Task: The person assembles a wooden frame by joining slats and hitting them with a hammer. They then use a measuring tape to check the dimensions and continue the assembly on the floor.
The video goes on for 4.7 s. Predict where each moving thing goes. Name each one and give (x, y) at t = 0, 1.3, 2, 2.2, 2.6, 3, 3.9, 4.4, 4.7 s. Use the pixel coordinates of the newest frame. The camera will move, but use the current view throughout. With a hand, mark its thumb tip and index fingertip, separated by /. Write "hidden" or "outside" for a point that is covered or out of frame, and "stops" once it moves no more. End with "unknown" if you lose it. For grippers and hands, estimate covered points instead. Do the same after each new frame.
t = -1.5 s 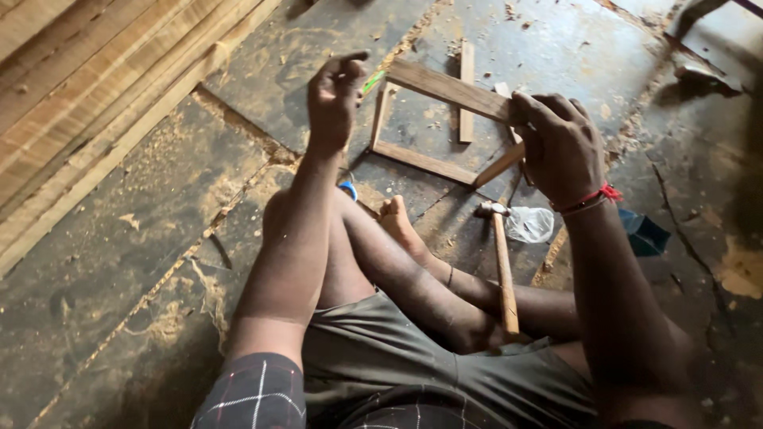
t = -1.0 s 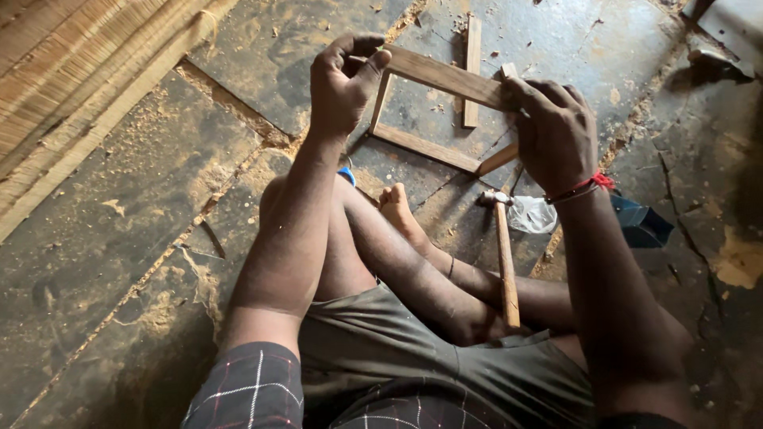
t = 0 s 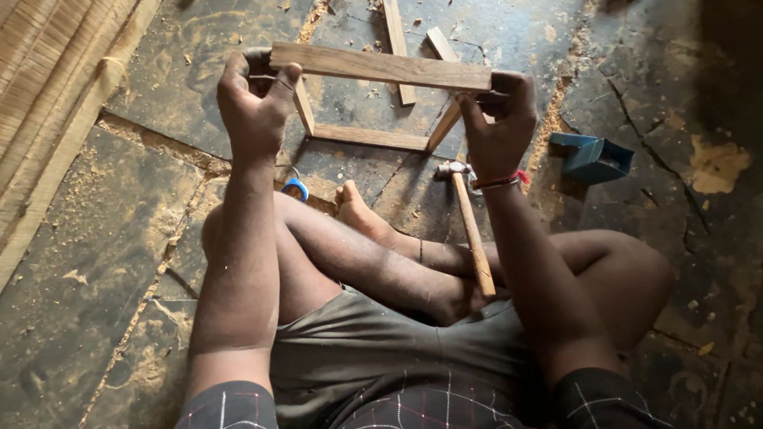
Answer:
U-shaped wooden frame: (371, 138) (352, 144) (361, 193) (356, 180) stops
flat wooden slat: (381, 67) (385, 89) (399, 111) (403, 117) (411, 131) (411, 131) (411, 131) hidden hidden
blue and white tape measure: (294, 191) (294, 191) (294, 191) (294, 191) hidden hidden (339, 179) (348, 158) (357, 176)
left hand: (297, 66)/(277, 63) (292, 83)/(289, 80) (305, 101)/(285, 82) (296, 127)/(272, 114) (279, 193)/(258, 178) (290, 195)/(271, 179) (351, 188)/(350, 146) (353, 154)/(353, 138) (365, 172)/(355, 149)
right hand: (464, 92)/(489, 81) (454, 84)/(454, 74) (432, 74)/(441, 73) (420, 137)/(424, 117) (405, 197)/(408, 170) (414, 175)/(415, 167) (390, 161)/(386, 151) (372, 157)/(371, 141) (380, 159)/(380, 154)

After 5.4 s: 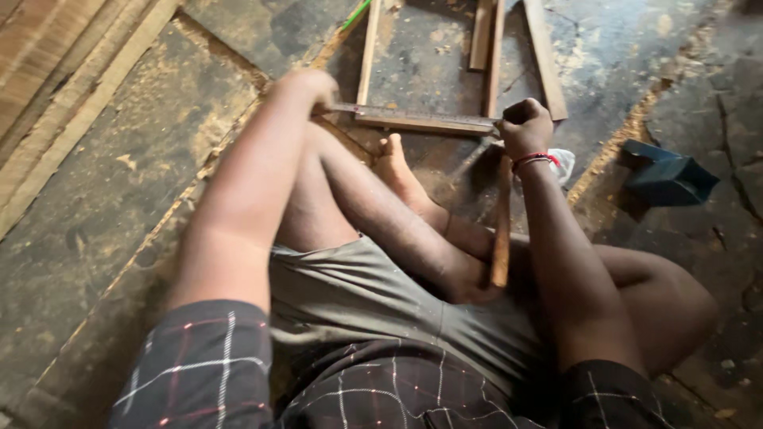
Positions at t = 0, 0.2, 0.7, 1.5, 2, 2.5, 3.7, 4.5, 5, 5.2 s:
blue and white tape measure: (322, 107) (341, 108) (340, 107) (339, 106) (339, 108) (339, 109) hidden (341, 109) stops
left hand: (314, 102)/(317, 84) (329, 109)/(330, 95) (347, 109)/(346, 97) (347, 108)/(344, 98) (348, 109)/(345, 101) (348, 108)/(343, 101) (348, 108)/(344, 104) (347, 108)/(347, 101) stops

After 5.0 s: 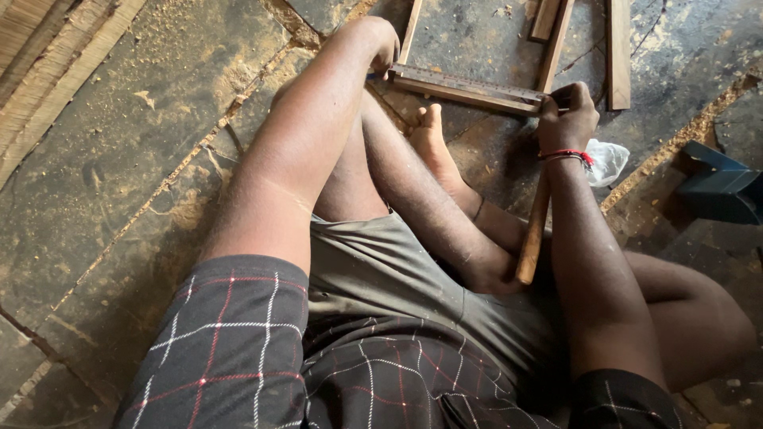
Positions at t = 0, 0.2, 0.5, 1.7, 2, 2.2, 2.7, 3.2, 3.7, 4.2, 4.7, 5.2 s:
U-shaped wooden frame: (463, 97) (463, 97) (463, 97) (469, 83) (470, 80) (472, 80) (472, 80) (474, 80) (469, 80) (478, 72) (508, 51) (498, 39)
blue and white tape measure: (377, 76) (377, 75) (375, 67) hidden hidden hidden (348, 70) stops
left hand: (381, 72)/(382, 64) (383, 71)/(386, 62) (384, 70)/(389, 56) (398, 61)/(390, 64) (405, 42)/(400, 55) (408, 40)/(401, 55) (402, 46)/(399, 41) (404, 45)/(399, 37) (402, 40)/(401, 47) (411, 27)/(406, 31) (423, 19)/outside (414, 12)/outside
right hand: (549, 98)/(559, 98) (552, 96)/(561, 98) (578, 83)/(576, 93) (544, 95)/(548, 91) (543, 98)/(550, 93) (541, 97)/(551, 90) (556, 93)/(564, 84) (557, 94)/(560, 89) (554, 90)/(556, 88) (559, 94)/(562, 82) (598, 84)/(619, 54) (583, 84)/(599, 60)

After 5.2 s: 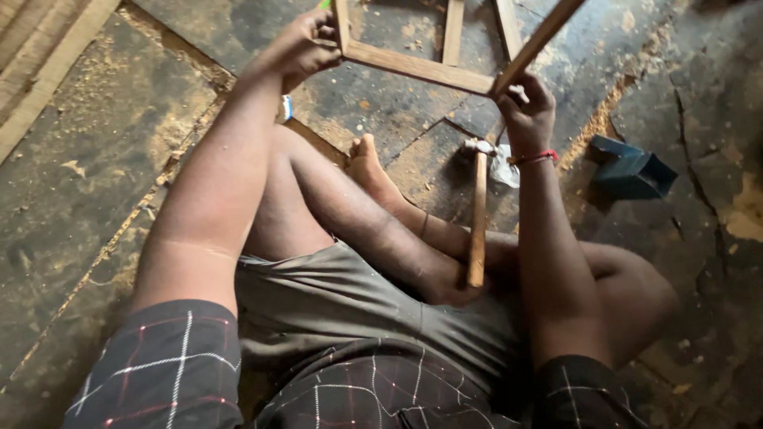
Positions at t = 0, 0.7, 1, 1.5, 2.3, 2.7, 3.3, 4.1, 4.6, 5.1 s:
U-shaped wooden frame: (420, 69) (416, 85) (410, 98) (416, 105) (414, 92) (414, 89) (426, 92) (418, 101) (410, 89) (417, 65)
wooden-handled hammer: (478, 211) (478, 211) (478, 211) (472, 215) (349, 12) (342, 15) (353, 22) (461, 239) (403, 154) (403, 154)
left hand: (344, 55)/(349, 33) (352, 73)/(350, 63) (355, 79)/(355, 63) (365, 70)/(361, 35) (358, 44)/(354, 35) (357, 38)/(351, 38) (368, 55)/(359, 41) (357, 95)/(351, 89) (354, 81)/(344, 74) (351, 2)/outside
right hand: (502, 97)/(510, 75) (491, 104)/(496, 81) (492, 103)/(498, 84) (458, 221)/(479, 191) (445, 80)/(430, 39) (436, 65)/(416, 22) (441, 78)/(417, 25) (468, 237)/(466, 220) (500, 80)/(529, 23) (422, 123)/(437, 108)

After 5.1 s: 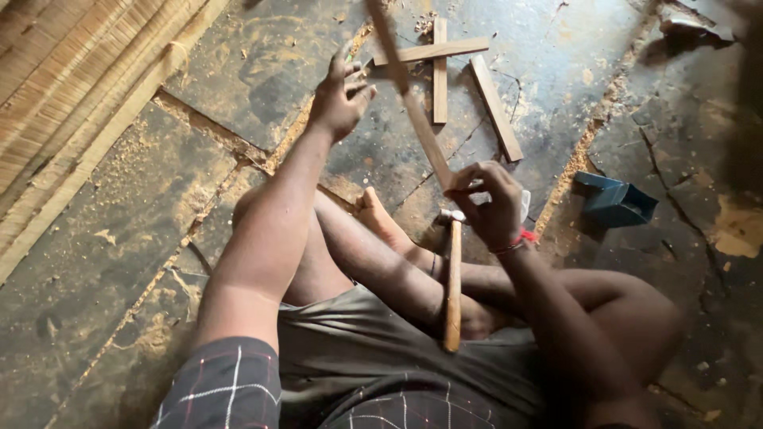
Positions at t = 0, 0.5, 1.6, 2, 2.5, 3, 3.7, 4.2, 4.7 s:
U-shaped wooden frame: (423, 131) (456, 139) (403, 152) (412, 154) (412, 154) (412, 154) (412, 154) (412, 154) (401, 154)
flat wooden slat: (432, 50) (432, 50) (432, 50) (437, 44) (421, 14) (501, 148) (585, 267) (544, 181) (480, 97)
left hand: (371, 89)/(351, 41) (389, 125)/(384, 97) (375, 99)/(349, 60) (355, 75)/(351, 46) (330, 59)/(334, 49) (325, 77)/(321, 58) (448, 254)/(463, 218) (411, 154)/(402, 143) (393, 98)/(384, 60)
right hand: (446, 189)/(459, 176) (383, 128)/(391, 114) (418, 99)/(425, 76) (423, 82)/(423, 60) (430, 56)/(431, 33) (516, 129)/(514, 97) (522, 180)/(541, 164) (568, 127)/(580, 106) (513, 105)/(525, 72)

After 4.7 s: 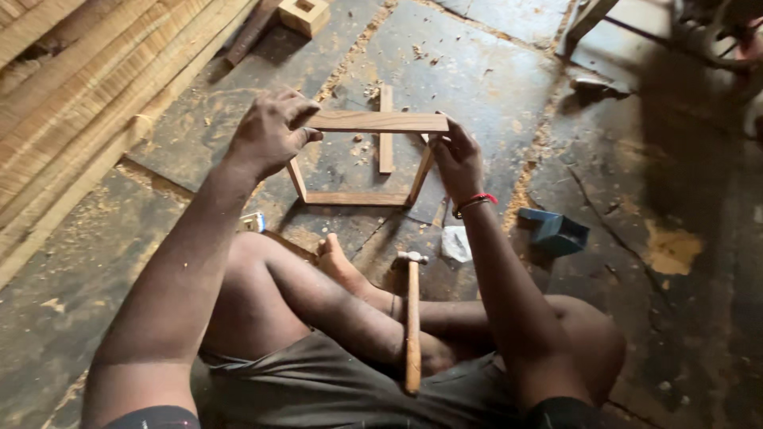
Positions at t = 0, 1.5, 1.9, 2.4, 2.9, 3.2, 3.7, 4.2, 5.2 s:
U-shaped wooden frame: (355, 199) (354, 202) (350, 208) (350, 208) (350, 208) (350, 208) (350, 208) (350, 208) (364, 219)
flat wooden slat: (372, 122) (359, 127) (361, 125) (365, 133) (337, 127) (316, 123) (313, 113) (311, 120) (324, 123)
left hand: (324, 140)/(315, 112) (311, 147)/(313, 113) (313, 147)/(314, 106) (308, 159)/(298, 126) unknown
right hand: (433, 142)/(438, 116) (423, 159)/(431, 128) (483, 219)/(483, 198) (490, 242)/(487, 240) (471, 241)/(471, 236) (468, 237)/(469, 234) (418, 139)/(414, 137) (403, 131)/(407, 128) (403, 165)/(408, 147)

